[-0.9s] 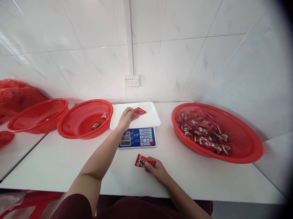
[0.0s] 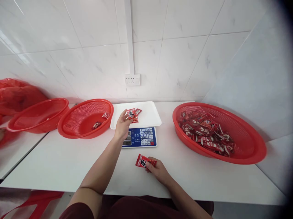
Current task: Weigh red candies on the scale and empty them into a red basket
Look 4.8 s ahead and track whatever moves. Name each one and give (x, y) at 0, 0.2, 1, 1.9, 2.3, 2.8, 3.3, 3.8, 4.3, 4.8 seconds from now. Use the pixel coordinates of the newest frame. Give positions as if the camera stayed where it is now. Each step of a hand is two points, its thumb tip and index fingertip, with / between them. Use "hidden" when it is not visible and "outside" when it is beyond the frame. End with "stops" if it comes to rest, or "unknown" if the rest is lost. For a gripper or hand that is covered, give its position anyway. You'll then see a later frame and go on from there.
red candy packet: (132, 115) (134, 116) (133, 120) (130, 120) (134, 122) (132, 123) (128, 128) (117, 130) (96, 120) (104, 121)
left hand: (133, 119)/(128, 109) (135, 119)/(134, 112) (130, 115)/(132, 116) (131, 122)/(130, 116) (136, 125)/(134, 118) (134, 127)/(135, 121) (129, 130)/(126, 121) (121, 135)/(115, 122) (97, 116)/(87, 108) (148, 158)/(147, 158)

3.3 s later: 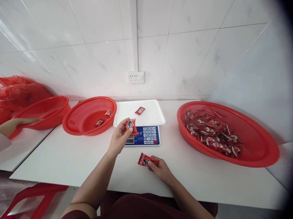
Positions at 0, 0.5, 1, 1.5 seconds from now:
red candy packet: (131, 127) (120, 127) (99, 117) (107, 119)
left hand: (132, 128)/(129, 119) (124, 132)/(118, 120) (100, 113)/(90, 105) (150, 156)/(150, 156)
right hand: (148, 161)/(149, 167) (148, 161)/(149, 168) (148, 162)/(149, 168) (153, 157)/(149, 163)

